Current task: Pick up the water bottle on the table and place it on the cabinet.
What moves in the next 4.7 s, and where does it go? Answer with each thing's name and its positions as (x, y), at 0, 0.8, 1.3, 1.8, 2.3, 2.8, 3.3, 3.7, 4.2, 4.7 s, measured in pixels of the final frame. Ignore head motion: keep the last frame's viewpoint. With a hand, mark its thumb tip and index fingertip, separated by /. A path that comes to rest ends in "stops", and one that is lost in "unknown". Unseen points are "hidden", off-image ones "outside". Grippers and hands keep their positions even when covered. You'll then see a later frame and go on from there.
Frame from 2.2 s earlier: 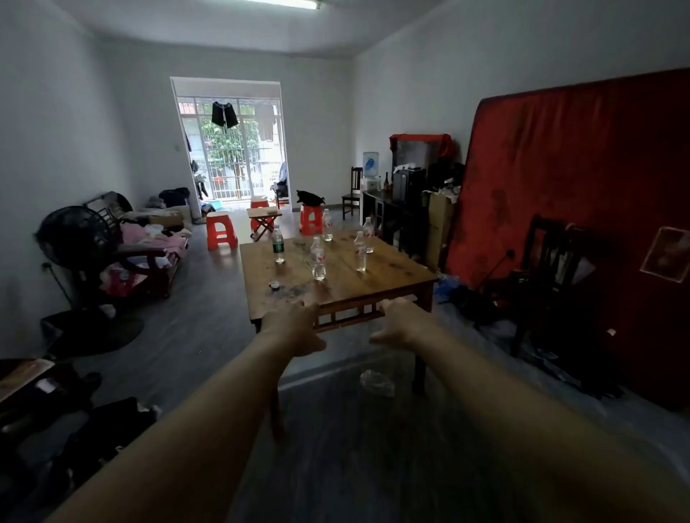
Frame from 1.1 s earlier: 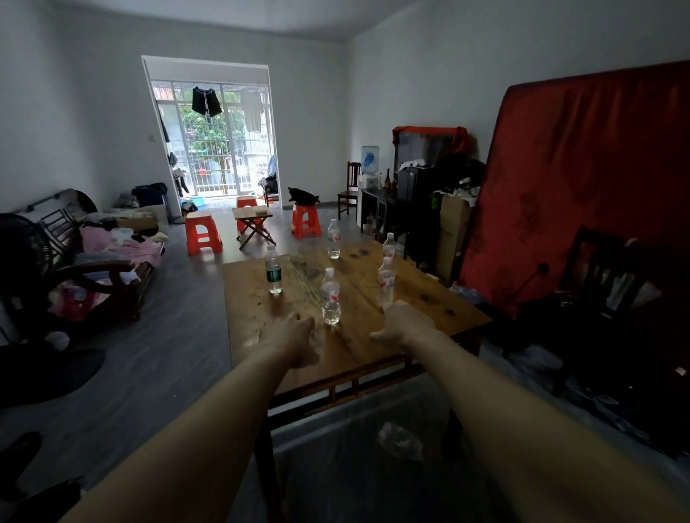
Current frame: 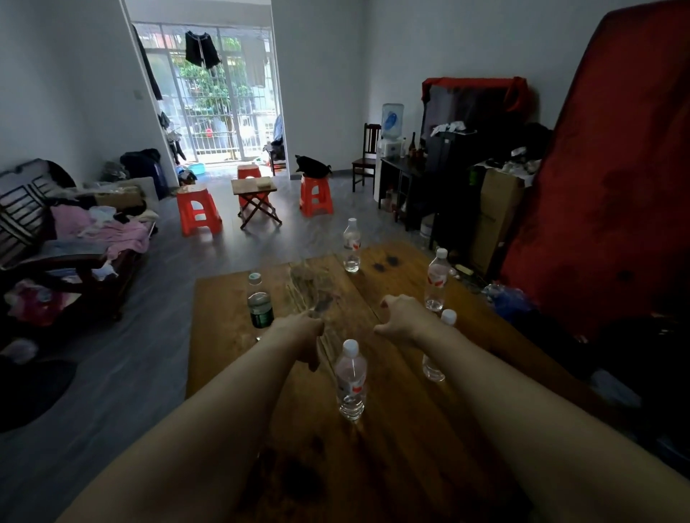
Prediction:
clear water bottle with white cap and red-white label: (350, 381) (350, 381) (358, 372) (377, 325) (380, 321) (416, 300) (606, 353) outside outside outside
left hand: (314, 368)/(321, 329) (341, 381)/(348, 337) (368, 379)/(364, 345) (390, 336)/(385, 280) (393, 332)/(384, 285) (428, 311)/(419, 269) (629, 377)/(627, 323) outside outside outside
right hand: (369, 328)/(380, 306) (380, 318)/(383, 301) (386, 370)/(383, 353) (385, 398)/(384, 391) (385, 386)/(385, 381) (421, 361)/(417, 353) (576, 430)/(567, 417) outside outside outside

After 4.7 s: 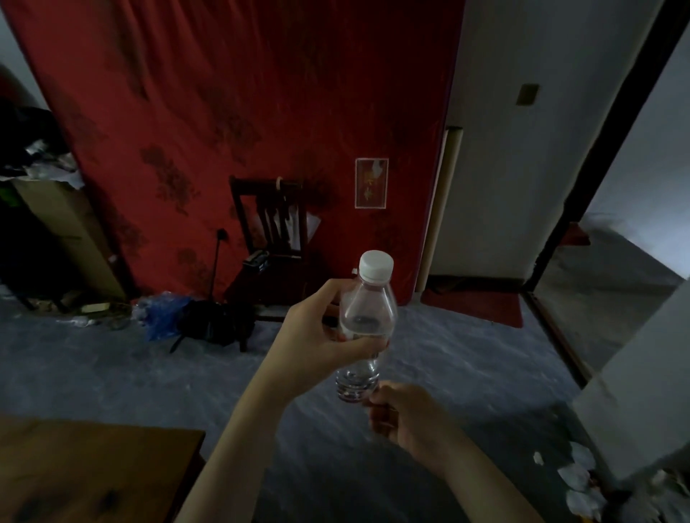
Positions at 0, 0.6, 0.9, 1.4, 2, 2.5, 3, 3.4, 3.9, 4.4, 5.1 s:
clear water bottle with white cap and red-white label: (365, 328) (314, 210) (303, 185) (239, 162) (94, 165) (23, 163) outside outside outside outside outside
left hand: (386, 342)/(367, 288) (325, 218)/(314, 192) (314, 192)/(302, 171) (250, 167)/(230, 151) (109, 167)/(80, 159) (39, 163)/(8, 158) outside outside outside outside outside
right hand: (369, 398)/(360, 400) (318, 267)/(315, 266) (307, 236)/(306, 232) (250, 211)/(244, 220) (124, 221)/(123, 220) (60, 215)/(60, 212) (10, 203)/(9, 199) outside outside outside outside

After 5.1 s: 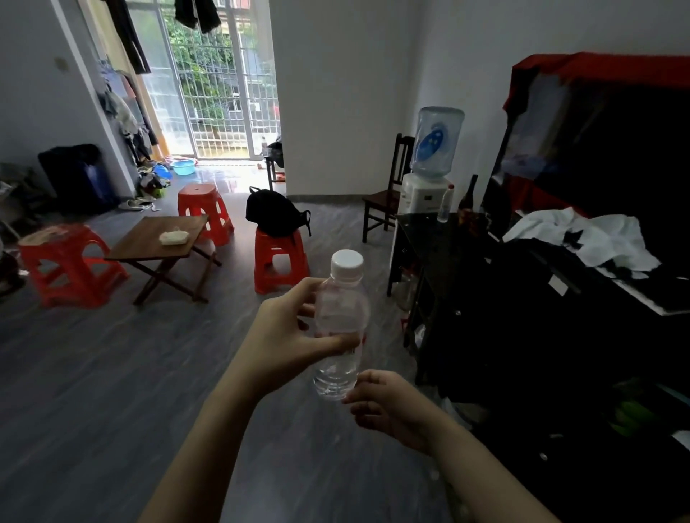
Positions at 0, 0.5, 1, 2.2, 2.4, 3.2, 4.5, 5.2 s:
clear water bottle with white cap and red-white label: (341, 326) (309, 203) (339, 148) (369, 122) (391, 125) (440, 148) (460, 199) (461, 201)
left hand: (360, 342)/(343, 289) (323, 226)/(319, 202) (345, 169)/(343, 154) (376, 142)/(381, 134) (395, 145)/(402, 136) (440, 162)/(452, 158) (456, 209)/(466, 208) (456, 212)/(466, 210)
right hand: (344, 399)/(347, 389) (320, 281)/(322, 277) (343, 211)/(344, 209) (369, 172)/(372, 172) (388, 173)/(391, 172) (432, 186)/(435, 186) (451, 223)/(452, 223) (452, 226)/(452, 225)

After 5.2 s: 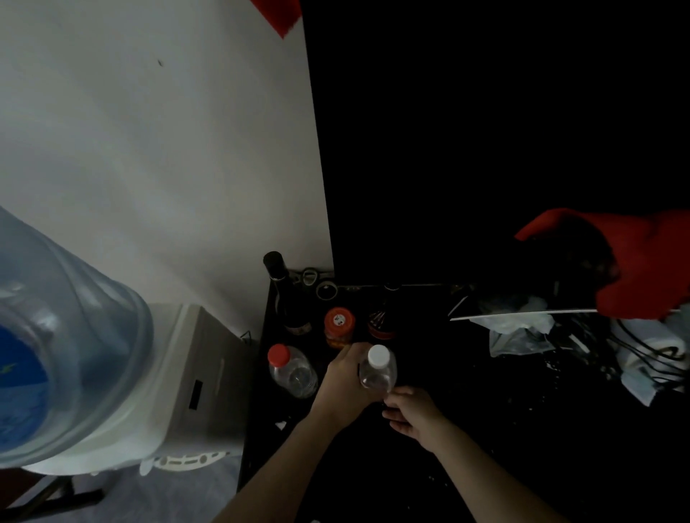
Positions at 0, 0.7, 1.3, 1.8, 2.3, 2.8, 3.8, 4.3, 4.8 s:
clear water bottle with white cap and red-white label: (377, 370) (384, 403) (384, 403) (384, 403) hidden hidden hidden hidden hidden
left hand: (389, 389)/(376, 350) (336, 383)/(339, 359) (412, 383)/(409, 312) outside unknown
right hand: (387, 399)/(383, 395) (412, 384)/(407, 381) (518, 390)/(530, 344) outside unknown

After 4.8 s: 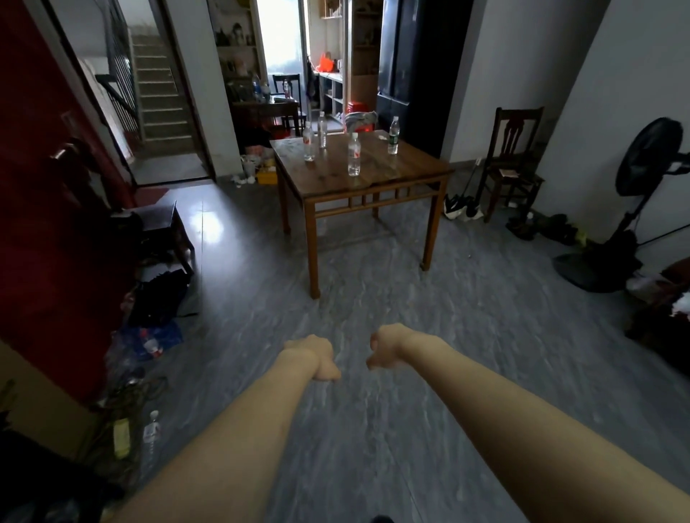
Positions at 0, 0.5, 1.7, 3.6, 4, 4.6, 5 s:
clear water bottle with white cap and red-white label: (354, 155) (354, 155) (354, 155) (355, 145) (354, 131) (352, 109) (346, 93)
left hand: (338, 378)/(326, 369) (350, 263)/(340, 262) (340, 166)/(333, 167) (355, 149)/(357, 144) unknown
right hand: (365, 363)/(375, 351) (367, 256)/(372, 256) (360, 156)/(364, 157) (363, 159)/(362, 157) (358, 140)/(357, 141) (357, 126)/(354, 130) (351, 115)/(348, 119)

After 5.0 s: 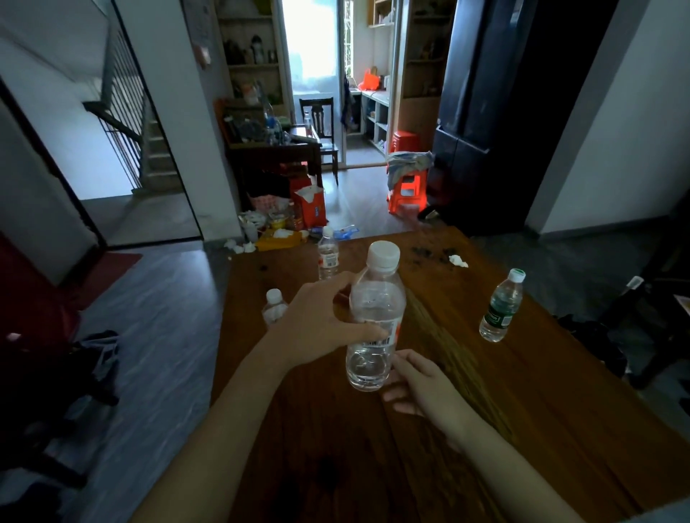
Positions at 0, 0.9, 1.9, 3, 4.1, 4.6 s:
clear water bottle with white cap and red-white label: (375, 317) (295, 297) hidden hidden hidden hidden
left hand: (387, 333)/(379, 283) (313, 305)/(300, 262) unknown
right hand: (391, 352)/(379, 362) (328, 335)/(316, 345) unknown

